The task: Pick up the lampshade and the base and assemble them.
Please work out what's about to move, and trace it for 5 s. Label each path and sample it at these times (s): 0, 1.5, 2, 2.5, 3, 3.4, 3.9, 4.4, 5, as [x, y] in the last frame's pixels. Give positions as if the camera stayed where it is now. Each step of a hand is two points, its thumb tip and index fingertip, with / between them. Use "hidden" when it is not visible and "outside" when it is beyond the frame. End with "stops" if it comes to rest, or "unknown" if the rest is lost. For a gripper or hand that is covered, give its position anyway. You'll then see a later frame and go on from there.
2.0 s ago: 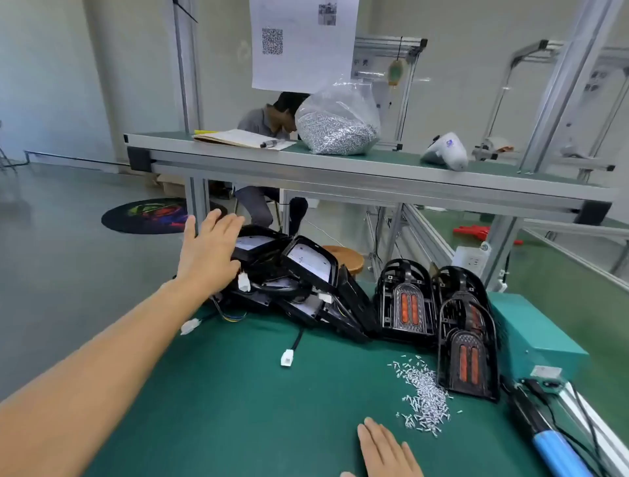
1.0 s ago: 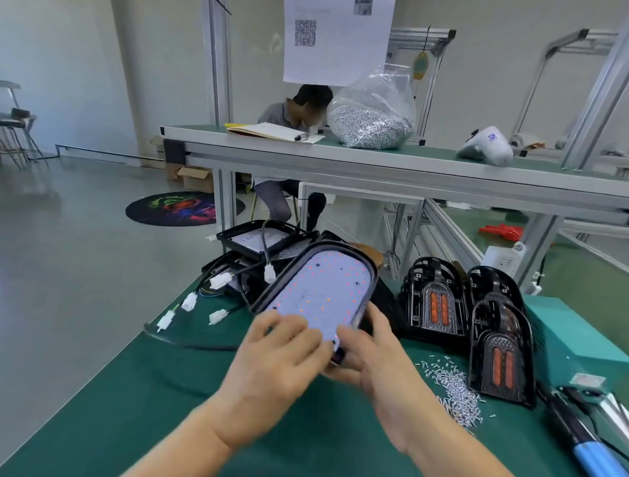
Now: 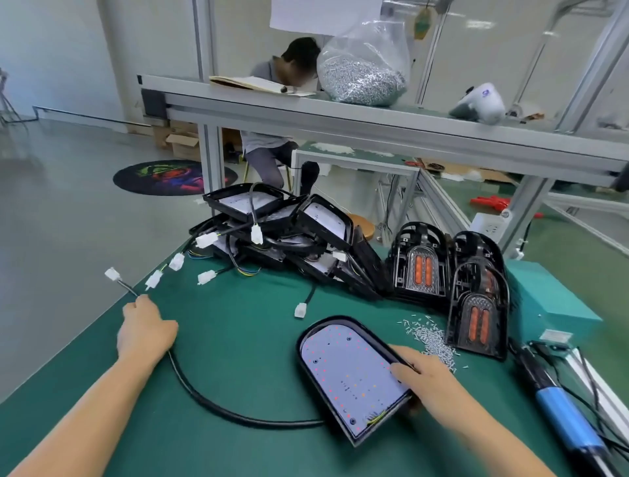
black lamp base with white LED board and cable: [352, 377] [356, 364] [356, 364] [359, 365] [343, 361] [342, 361] [344, 369] [377, 358] [377, 358]
black lampshade with two orange strips: [479, 313] [479, 313] [478, 299] [423, 303] [357, 358] [353, 359] [349, 361] [374, 347] [374, 347]
left hand: [164, 327]/[155, 318] [322, 310]/[314, 323] [315, 340]/[335, 335] [328, 304]/[339, 313] [315, 296]/[356, 313] [323, 302]/[348, 315] [297, 334]/[305, 316] [373, 302]/[383, 299] [456, 359]/[471, 364]
right hand: [393, 367]/[368, 355] [384, 346]/[386, 361] [438, 308]/[510, 295] [386, 332]/[452, 272] [319, 385]/[388, 314] [320, 389]/[385, 322] [412, 357]/[443, 318] [556, 411]/[586, 407] [543, 405]/[567, 403]

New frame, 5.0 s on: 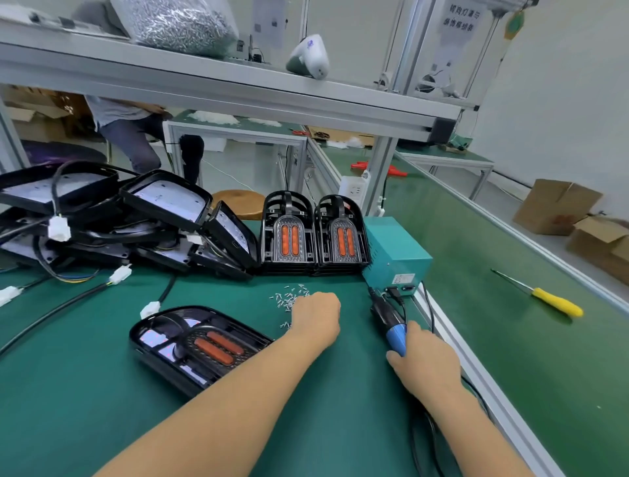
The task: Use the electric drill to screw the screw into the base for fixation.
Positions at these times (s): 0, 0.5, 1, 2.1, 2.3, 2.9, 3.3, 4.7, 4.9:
blue and black electric screwdriver: [401, 342] [414, 336] [433, 303] [414, 253] [384, 249] [364, 247] [364, 246] [345, 266] [353, 262]
small silver screw: hidden hidden hidden hidden [249, 309] [237, 308] [235, 307] [227, 308] [221, 302]
left hand: [323, 321]/[335, 323] [311, 305]/[327, 304] [333, 314]/[331, 316] [264, 305]/[265, 315] [245, 306]/[245, 319] [234, 305]/[236, 316] [232, 305]/[233, 314] [219, 303]/[226, 312] [218, 301]/[222, 307]
right hand: [391, 342]/[407, 335] [397, 340]/[411, 341] [407, 281]/[419, 278] [407, 217]/[425, 206] [378, 213]/[393, 200] [362, 211]/[374, 194] [364, 209]/[377, 191] [341, 236]/[363, 211] [355, 231]/[377, 200]

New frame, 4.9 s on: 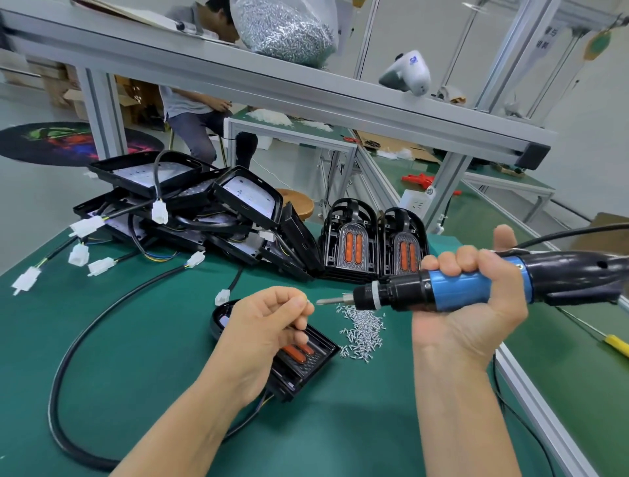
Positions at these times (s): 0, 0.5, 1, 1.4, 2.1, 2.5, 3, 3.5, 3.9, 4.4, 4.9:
black lamp base with white LED board and cable: [285, 362] [285, 362] [285, 362] [285, 362] [271, 351] [280, 357] [280, 358] [282, 356] [279, 357] [280, 355] [271, 351]
black lampshade with two orange strips: [295, 351] [295, 351] [295, 351] [295, 351] [282, 341] [289, 356] [291, 357] [292, 355] [290, 355] [290, 352] [278, 347]
blue and black electric screwdriver: [470, 286] [472, 279] [475, 282] [470, 281] [432, 285] [398, 275] [373, 268] [364, 272] [360, 268] [347, 271] [414, 273]
small silver screw: [310, 302] [310, 304] [314, 307] [315, 308] [307, 312] [292, 309] [274, 311] [273, 311] hidden hidden hidden
left hand: [307, 301]/[311, 307] [309, 312]/[308, 300] [315, 315]/[312, 307] [313, 313]/[309, 305] [256, 299]/[224, 322] [271, 322]/[257, 304] [280, 323]/[264, 302] [274, 323]/[263, 302] [274, 321]/[259, 301] [276, 322]/[260, 303] [253, 320]/[243, 311]
right hand: [468, 254]/[493, 225] [467, 248]/[489, 216] [471, 248]/[490, 216] [466, 249]/[486, 218] [423, 257]/[450, 230] [386, 250]/[414, 223] [361, 243]/[387, 217] [351, 249]/[369, 221] [346, 244]/[365, 238] [327, 255]/[346, 246] [400, 242]/[429, 231]

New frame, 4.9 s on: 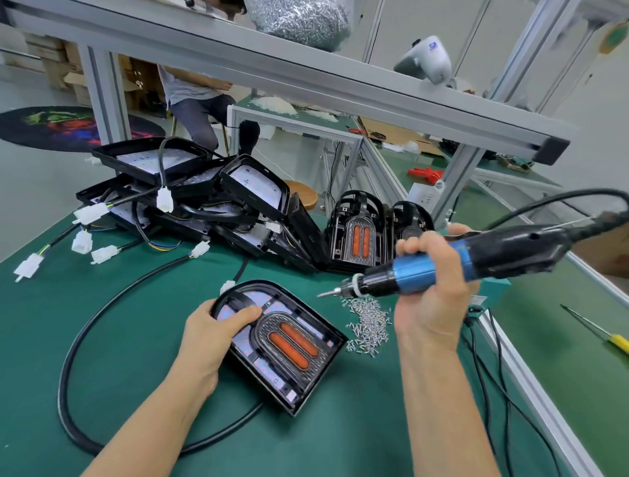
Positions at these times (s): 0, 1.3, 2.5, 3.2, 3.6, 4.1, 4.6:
blue and black electric screwdriver: [428, 269] [503, 318] [521, 322] [492, 288] [469, 279] [452, 290] [409, 295]
small silver screw: hidden hidden hidden hidden [312, 296] [338, 315] [331, 332]
left hand: [258, 313]/[248, 304] [351, 335]/[363, 342] [365, 306]/[362, 308] [309, 284]/[316, 289] [311, 287]/[314, 295] [299, 307]/[307, 303] [297, 323]/[307, 331]
right hand: [414, 237]/[445, 226] [498, 283]/[528, 280] [514, 286]/[543, 286] [488, 250]/[514, 246] [458, 241]/[487, 235] [440, 256]/[469, 249] [393, 265]/[414, 256]

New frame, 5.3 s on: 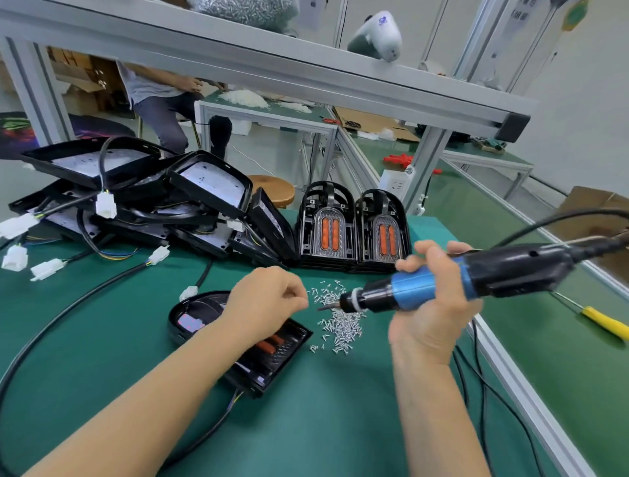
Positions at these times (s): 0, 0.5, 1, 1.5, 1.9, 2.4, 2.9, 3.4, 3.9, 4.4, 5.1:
blue and black electric screwdriver: [428, 284] [465, 298] [449, 279] [394, 266] [316, 267] [261, 271] [246, 264] [284, 261] [452, 296] [456, 303] [450, 290]
small silver screw: hidden hidden hidden [247, 310] [197, 328] hidden hidden hidden hidden hidden hidden
left hand: [307, 298]/[307, 304] [299, 311]/[307, 313] [278, 300]/[284, 303] [246, 312]/[251, 317] [174, 306]/[176, 314] [178, 313]/[176, 320] [179, 311]/[177, 318] [182, 306]/[180, 316] [320, 279]/[322, 288] [298, 301]/[308, 304] [277, 318]/[279, 322]
right hand: [420, 248]/[446, 246] [458, 266]/[482, 263] [449, 244]/[463, 241] [389, 227]/[404, 222] [300, 232]/[324, 224] [243, 241]/[264, 229] [227, 232]/[233, 230] [267, 222]/[289, 206] [443, 261]/[465, 257] [447, 268]/[469, 265] [454, 253]/[465, 253]

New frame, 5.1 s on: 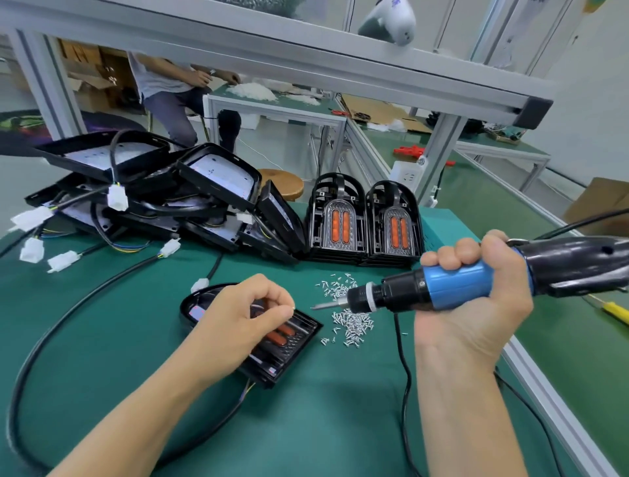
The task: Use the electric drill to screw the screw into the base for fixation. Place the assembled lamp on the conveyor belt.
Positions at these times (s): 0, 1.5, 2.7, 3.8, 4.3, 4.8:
black lamp base with white LED board and cable: [260, 342] [260, 342] [260, 342] [260, 342] [260, 342] [239, 351]
black lampshade with two orange strips: [273, 332] [273, 332] [273, 332] [273, 332] [273, 332] [246, 344]
blue and black electric screwdriver: [470, 281] [420, 305] [404, 323] [437, 308] [429, 338] [429, 338]
small silver screw: [294, 309] [290, 339] hidden hidden hidden hidden
left hand: [290, 309]/[292, 313] [252, 320]/[256, 331] [269, 319]/[263, 332] [331, 335]/[340, 324] [329, 357]/[330, 332] [176, 328]/[162, 337]
right hand: [474, 243]/[486, 243] [413, 236]/[431, 236] [368, 228]/[386, 235] [405, 307]/[436, 303] [319, 294]/[321, 283] [245, 347]/[266, 329]

